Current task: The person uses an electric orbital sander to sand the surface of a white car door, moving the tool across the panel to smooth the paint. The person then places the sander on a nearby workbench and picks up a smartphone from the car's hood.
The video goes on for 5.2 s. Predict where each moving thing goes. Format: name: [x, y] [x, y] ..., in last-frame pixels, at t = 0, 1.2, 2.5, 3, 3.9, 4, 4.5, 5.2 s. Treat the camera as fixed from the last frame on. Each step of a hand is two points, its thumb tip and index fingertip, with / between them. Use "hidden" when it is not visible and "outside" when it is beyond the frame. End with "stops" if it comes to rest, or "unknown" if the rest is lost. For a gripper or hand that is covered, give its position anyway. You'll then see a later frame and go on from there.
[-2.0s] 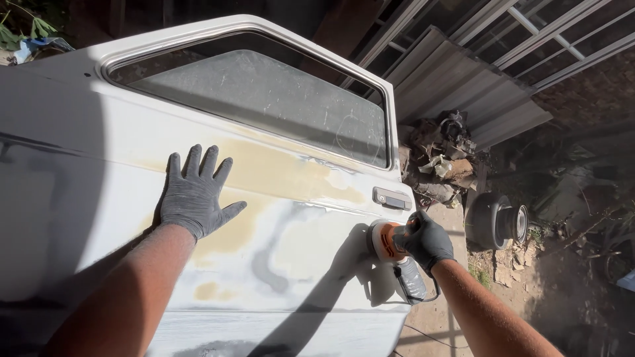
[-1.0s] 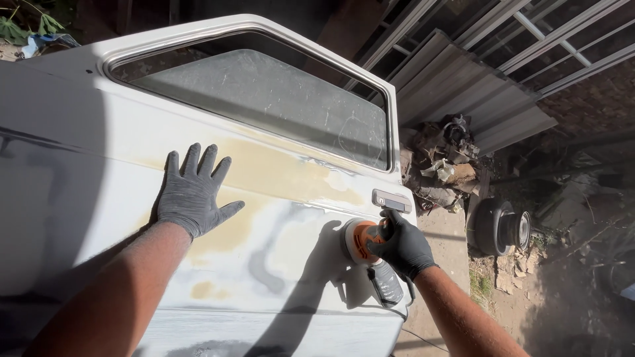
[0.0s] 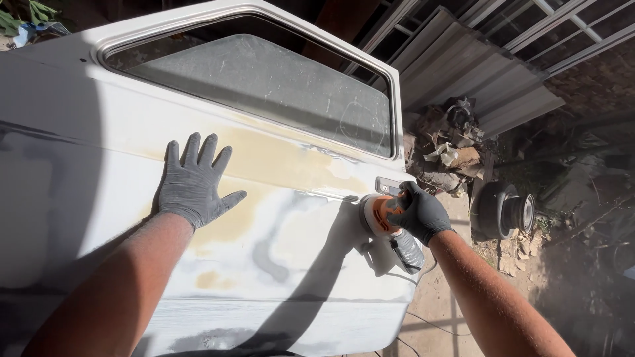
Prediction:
orange electric orbital sander: [386, 216] [387, 219] [370, 233] [384, 226] [398, 222] [378, 238] [376, 221] [360, 232]
right hand: [391, 218]/[400, 189] [392, 223]/[402, 194] [374, 245]/[381, 216] [389, 234]/[398, 210] [401, 224]/[412, 201] [381, 248]/[391, 224] [380, 227]/[390, 202] [364, 244]/[373, 219]

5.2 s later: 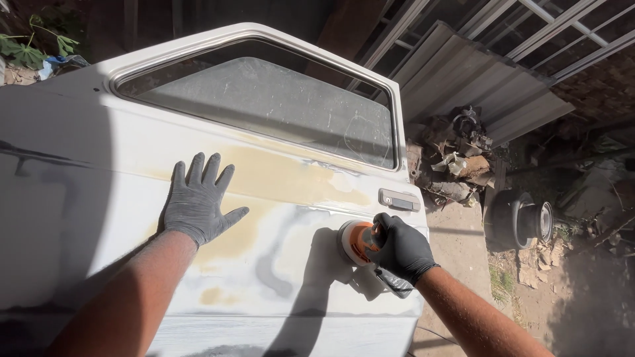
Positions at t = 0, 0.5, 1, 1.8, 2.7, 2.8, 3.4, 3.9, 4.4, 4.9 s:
orange electric orbital sander: [363, 244] [383, 225] [367, 234] [361, 246] [388, 239] [396, 233] [374, 246] [378, 227] [367, 230] [376, 230]
right hand: [367, 257]/[375, 231] [388, 226]/[399, 204] [371, 239]/[381, 216] [364, 257]/[374, 233] [394, 242]/[404, 221] [401, 236]/[411, 213] [376, 255]/[386, 231] [382, 230]/[396, 206] [372, 234]/[384, 210] [379, 234]/[392, 213]

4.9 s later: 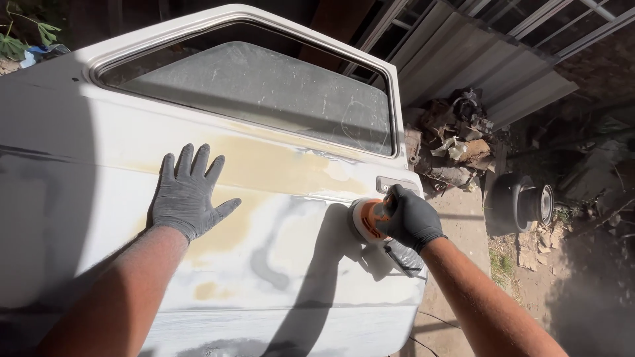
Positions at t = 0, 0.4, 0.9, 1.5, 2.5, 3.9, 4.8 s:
orange electric orbital sander: [373, 220] [391, 221] [396, 219] [376, 246] [386, 252] [396, 254] [403, 263]
right hand: [377, 224]/[389, 203] [393, 222]/[407, 202] [402, 220]/[413, 200] [380, 260]/[389, 234] [390, 259]/[402, 251] [408, 255]/[410, 238] [414, 271]/[417, 252]

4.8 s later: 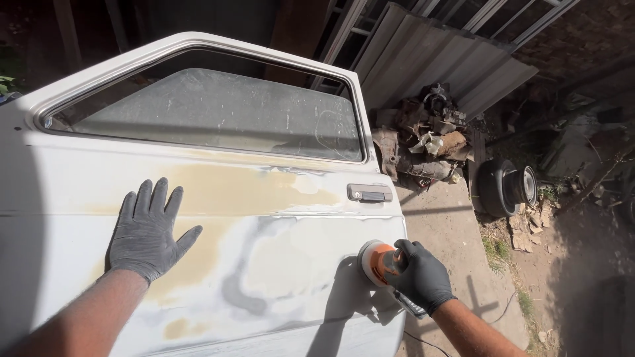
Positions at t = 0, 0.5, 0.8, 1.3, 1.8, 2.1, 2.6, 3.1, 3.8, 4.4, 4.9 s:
orange electric orbital sander: [383, 265] [382, 259] [413, 229] [405, 267] [392, 317] [424, 306] [413, 274] [394, 299] [403, 272] [407, 248] [400, 246]
left hand: [198, 230]/[178, 189] [198, 228]/[178, 188] [198, 226]/[178, 187] [215, 250]/[192, 213] [239, 316]/[219, 274] [248, 351]/[225, 312] unknown
right hand: [395, 271]/[396, 252] [387, 264]/[395, 246] [422, 227]/[430, 203] [406, 269]/[425, 241] [397, 327]/[401, 290] [423, 305]/[428, 287] [413, 280]/[421, 256] [394, 317]/[400, 288] [403, 283]/[415, 263] [411, 255]/[422, 242] [406, 250]/[415, 242]

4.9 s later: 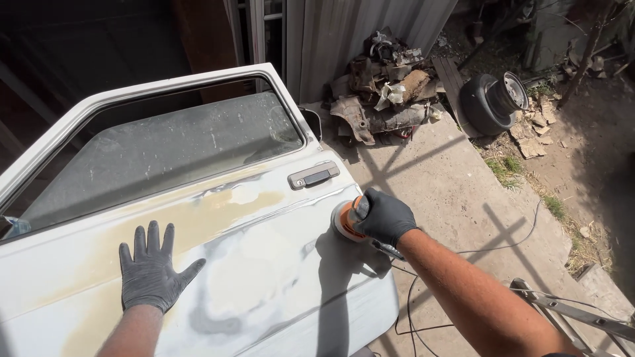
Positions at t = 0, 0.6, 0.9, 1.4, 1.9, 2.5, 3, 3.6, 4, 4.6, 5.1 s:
orange electric orbital sander: [352, 219] [375, 224] [341, 210] [329, 202] [340, 204] [359, 194] [364, 194] [354, 212] [362, 199] [337, 211] [360, 196]
right hand: [357, 222]/[366, 210] [378, 228]/[387, 214] [342, 203]/[353, 191] [332, 197]/[342, 182] [342, 197]/[353, 181] [361, 189]/[373, 178] [367, 193]/[375, 182] [355, 211]/[363, 193] [364, 201]/[373, 180] [340, 213]/[348, 193] [359, 197]/[369, 180]

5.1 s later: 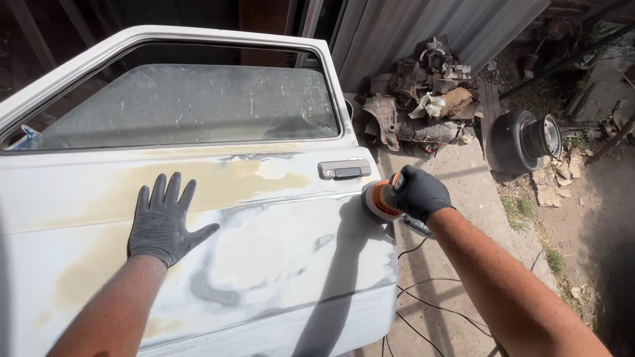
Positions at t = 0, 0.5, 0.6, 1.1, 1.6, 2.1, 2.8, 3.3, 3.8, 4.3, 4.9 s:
orange electric orbital sander: [385, 198] [373, 223] [366, 244] [374, 217] [387, 195] [354, 220] [354, 204] [342, 234] [374, 225] [376, 240] [384, 251]
right hand: [384, 199]/[398, 184] [379, 235]/[392, 214] [372, 256]/[383, 229] [379, 221]/[393, 206] [382, 200]/[398, 186] [362, 220]/[372, 203] [357, 214]/[366, 191] [349, 242]/[360, 216] [381, 234]/[394, 210] [379, 250]/[394, 224] [384, 260]/[400, 222]

